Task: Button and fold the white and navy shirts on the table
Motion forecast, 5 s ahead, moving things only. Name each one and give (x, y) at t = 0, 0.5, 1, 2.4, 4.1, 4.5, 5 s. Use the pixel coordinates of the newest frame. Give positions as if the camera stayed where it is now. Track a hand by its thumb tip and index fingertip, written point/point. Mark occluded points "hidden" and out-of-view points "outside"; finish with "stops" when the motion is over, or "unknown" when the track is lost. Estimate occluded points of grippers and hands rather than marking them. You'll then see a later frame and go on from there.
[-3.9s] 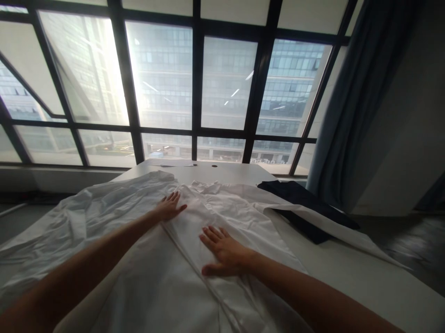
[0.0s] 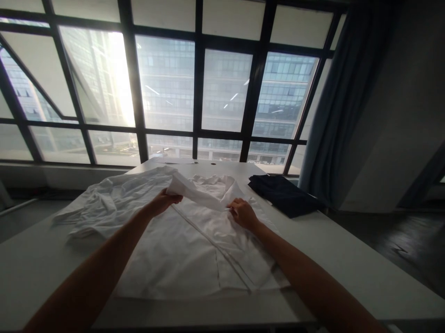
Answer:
white shirt: (202, 236) (199, 237) (200, 238) (201, 238) (227, 221) stops
left hand: (182, 199)/(180, 195) (172, 223)/(173, 219) (185, 234)/(178, 235) (168, 243)/(159, 243) (227, 184)/(225, 181) (236, 185)/(235, 181) (239, 188)/(238, 184)
right hand: (231, 210)/(227, 206) (235, 219)/(231, 219) (232, 214)/(225, 210) (242, 209)/(238, 208) (255, 195)/(253, 196) (243, 199)/(241, 193) (240, 201)/(241, 196)

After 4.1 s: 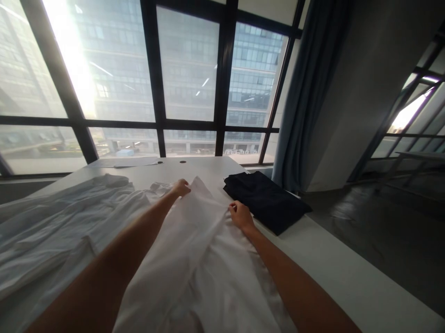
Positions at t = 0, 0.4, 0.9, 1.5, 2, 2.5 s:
white shirt: (195, 254) (191, 257) (190, 254) (172, 276) (160, 261) (160, 261)
left hand: (194, 194)/(193, 190) (207, 195)/(206, 188) (212, 197)/(210, 190) (144, 208)/(142, 198) (153, 204)/(151, 196) (156, 207)/(151, 199)
right hand: (231, 207)/(229, 208) (215, 217)/(212, 207) (211, 222)/(213, 211) (210, 221)/(212, 212) (187, 198)/(197, 188) (181, 202)/(190, 194)

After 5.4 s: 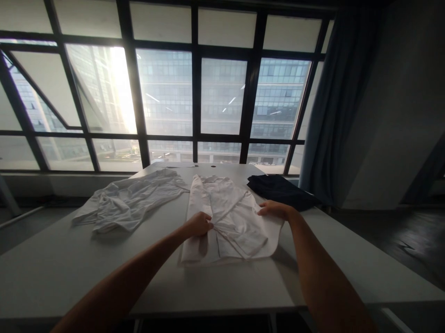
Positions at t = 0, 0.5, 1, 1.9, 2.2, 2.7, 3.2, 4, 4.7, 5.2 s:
white shirt: (224, 220) (216, 220) (214, 218) (214, 223) (214, 223) (214, 223) (214, 223) (214, 209) stops
left hand: (215, 228)/(210, 232) (206, 227)/(208, 217) (211, 229)/(211, 217) (226, 252)/(231, 234) (208, 225)/(209, 215) (205, 201)/(207, 197) unknown
right hand: (257, 214)/(256, 210) (232, 216)/(226, 211) (220, 230)/(216, 226) (225, 230)/(227, 216) (221, 212)/(225, 212) (215, 199)/(217, 196) (215, 187)/(218, 185) (216, 181)/(218, 179) (214, 191)/(219, 187) (213, 198)/(217, 194)

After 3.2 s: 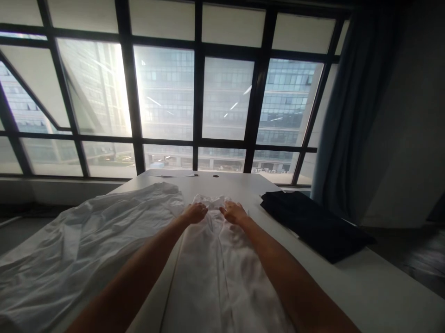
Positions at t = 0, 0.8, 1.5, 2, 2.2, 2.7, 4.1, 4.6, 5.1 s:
white shirt: (217, 259) (219, 252) (219, 258) (219, 258) (219, 258) (219, 258) (244, 299) (217, 244) (217, 239)
right hand: (219, 210)/(223, 205) (220, 201)/(223, 196) (218, 215)/(224, 208) (216, 228)/(221, 220) (215, 227)/(221, 220) (220, 252)/(224, 238) (317, 305)/(294, 287) (242, 219)/(247, 229) unknown

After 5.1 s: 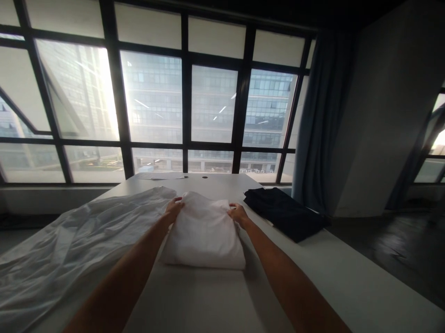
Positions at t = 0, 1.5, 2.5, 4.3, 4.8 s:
white shirt: (204, 232) (211, 241) stops
white shirt: (80, 240) (80, 240) (80, 240) hidden (91, 232)
left hand: (184, 206)/(182, 201) (190, 254)/(189, 237) (192, 215)/(192, 212) unknown

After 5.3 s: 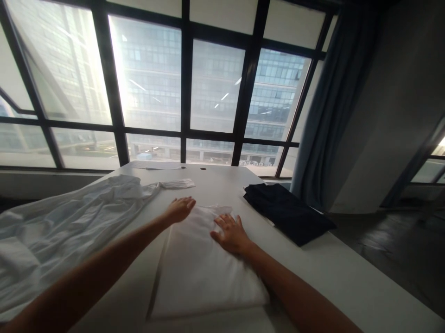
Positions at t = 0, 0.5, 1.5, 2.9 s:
white shirt: (205, 259) (205, 259) hidden (283, 210)
right hand: (210, 230)/(214, 218) (215, 211)/(222, 205) unknown

